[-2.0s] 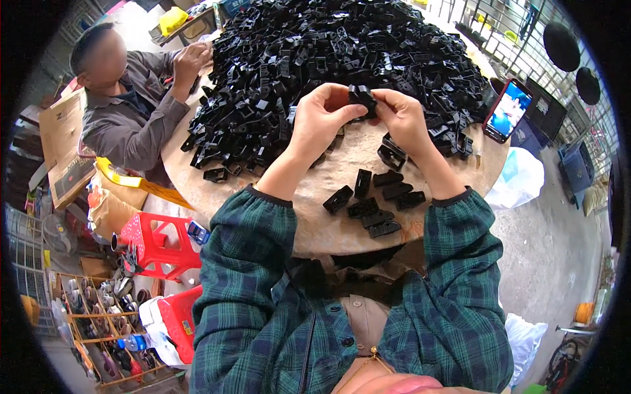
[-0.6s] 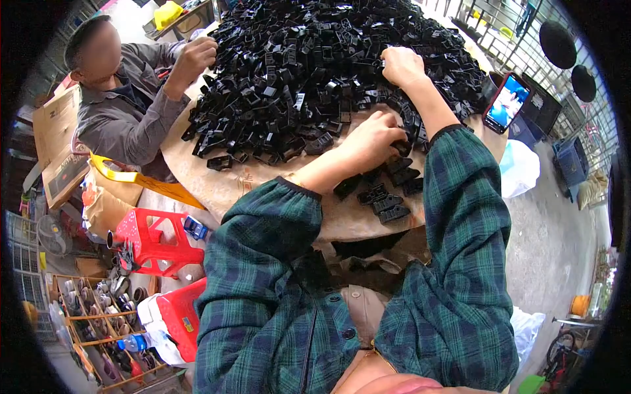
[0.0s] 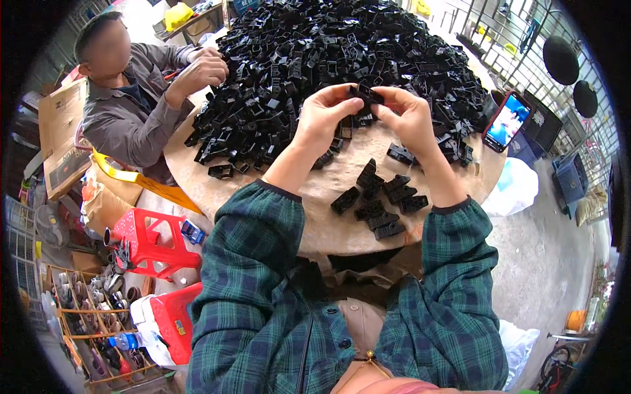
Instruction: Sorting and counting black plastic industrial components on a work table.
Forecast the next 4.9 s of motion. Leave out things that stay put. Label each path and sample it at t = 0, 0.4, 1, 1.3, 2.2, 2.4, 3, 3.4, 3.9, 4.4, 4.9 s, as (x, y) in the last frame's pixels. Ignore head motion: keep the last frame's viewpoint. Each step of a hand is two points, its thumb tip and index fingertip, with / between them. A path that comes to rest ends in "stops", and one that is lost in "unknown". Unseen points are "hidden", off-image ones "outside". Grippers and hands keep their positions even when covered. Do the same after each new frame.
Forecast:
black plastic component: (363, 98) (356, 104) (366, 113) (362, 114) hidden hidden (363, 158) stops
black plastic component: (399, 155) (399, 155) (399, 155) (399, 155) (399, 155) (403, 159) (360, 107) (350, 93) (358, 102) (367, 92) (361, 92)
left hand: (359, 104)/(357, 88) (359, 104)/(359, 93) (378, 112)/(379, 99) (379, 116)/(383, 104) (389, 165)/(394, 149) (393, 161)/(392, 155) (365, 113)/(363, 97) (349, 90)/(361, 92) (371, 115)/(360, 88) (355, 98)/(364, 85) (364, 108)/(364, 91)
right hand: (376, 108)/(373, 90) (368, 118)/(369, 101) (418, 103)/(409, 81) (375, 128)/(369, 103) (419, 81)/(421, 69) (442, 81)/(444, 76) (422, 84)/(421, 77) (378, 91)/(373, 67) (370, 98)/(362, 93) (382, 93)/(371, 83) (377, 96)/(371, 91)

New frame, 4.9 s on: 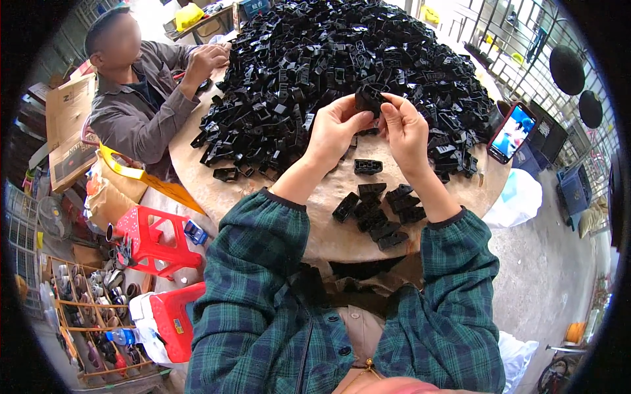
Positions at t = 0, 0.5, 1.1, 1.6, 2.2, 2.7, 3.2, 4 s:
black plastic component: (369, 100) (356, 106) (403, 185) hidden hidden hidden hidden hidden
black plastic component: hidden hidden hidden hidden (365, 117) (379, 114) (370, 110) (402, 181)
left hand: (372, 116)/(372, 99) (359, 102)/(365, 97) (403, 190)/(402, 175) (355, 124)/(346, 115) (373, 132)/(358, 113) (379, 130)/(383, 124) (370, 115)/(370, 106) (402, 185)/(402, 167)
right hand: (384, 105)/(379, 99) (367, 120)/(371, 97) (412, 70)/(417, 63) (396, 72)/(394, 59) (367, 124)/(366, 106) (380, 113)/(381, 93) (381, 120)/(381, 103) (415, 80)/(424, 70)

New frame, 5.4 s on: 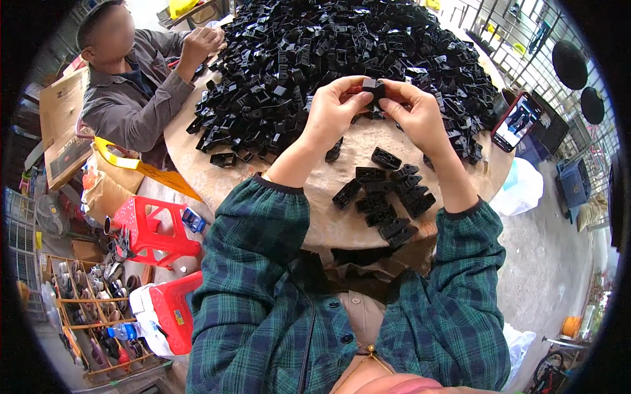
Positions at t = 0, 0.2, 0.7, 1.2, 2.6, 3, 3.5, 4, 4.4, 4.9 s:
black plastic component: (373, 91) (370, 88) (369, 91) (353, 87) hidden hidden hidden hidden hidden hidden
black plastic component: hidden hidden hidden hidden (362, 108) (370, 90) (361, 99) (382, 146) (360, 162) (360, 162)
left hand: (368, 95)/(369, 82) (370, 95)/(371, 82) (370, 101)/(366, 80) (365, 90)/(366, 83) (349, 97)/(358, 92) (365, 99)/(369, 87) (361, 94)/(363, 85) (387, 150)/(377, 140) (364, 119)/(357, 109) (369, 102)/(363, 91)
right hand: (383, 101)/(380, 82) (380, 102)/(380, 84) (377, 106)/(378, 91) (393, 82)/(393, 68) (368, 114)/(363, 94) (376, 97)/(376, 82) (368, 110)/(370, 92) (428, 78)/(434, 73) (405, 77)/(410, 67) (401, 83)/(396, 71)

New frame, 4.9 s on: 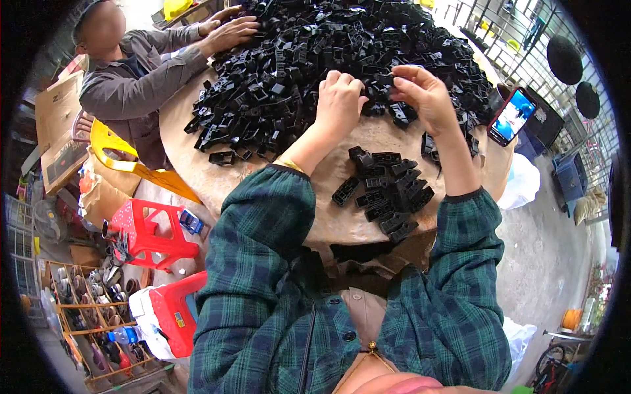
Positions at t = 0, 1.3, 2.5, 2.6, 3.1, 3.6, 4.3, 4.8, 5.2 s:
black plastic component: (386, 85) (379, 129) hidden hidden hidden hidden hidden hidden hidden
black plastic component: hidden hidden (356, 107) (354, 107) (376, 128) (372, 148) stops
black plastic component: hidden hidden hidden hidden hidden hidden (360, 92) (372, 90) (375, 89)
left hand: (365, 98)/(359, 88) (367, 129)/(377, 113) (356, 86)/(362, 98) (360, 88)/(367, 98) (379, 135)/(384, 118) (347, 106)/(349, 95) (347, 75)/(363, 78) (367, 93)/(368, 73) (371, 100)/(369, 77)
right hand: (396, 79)/(392, 67) (409, 70)/(408, 61) (377, 110)/(366, 97) (378, 109)/(367, 97) (404, 79)/(401, 65) (399, 71)/(397, 59) (384, 87)/(384, 66) (399, 74)/(389, 79) (392, 78)/(385, 92)

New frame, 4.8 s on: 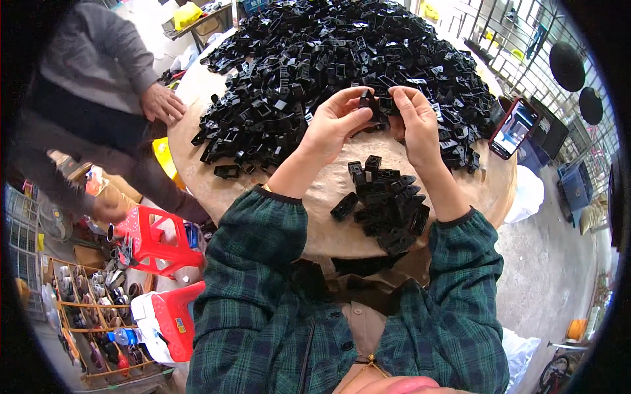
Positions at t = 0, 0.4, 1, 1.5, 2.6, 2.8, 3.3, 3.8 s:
black plastic component: (373, 106) (376, 106) (366, 103) (359, 110) hidden hidden hidden hidden
bunch of black plastic components: (386, 207) (386, 207) (386, 207) (386, 207) (403, 230) (409, 244) (412, 251) hidden
left hand: (367, 110)/(369, 89) (372, 117)/(370, 94) (368, 113)/(364, 95) (365, 108)/(365, 97) (408, 230)/(397, 192) (415, 244)/(409, 206) (397, 280)/(419, 271) (370, 277)/(381, 254)
right hand: (399, 91)/(389, 95) (393, 94)/(386, 108) (372, 119)/(377, 109) (379, 120)/(384, 104) (392, 250)/(405, 196) (404, 246)/(416, 209) (405, 273)/(418, 261) (371, 298)/(370, 291)

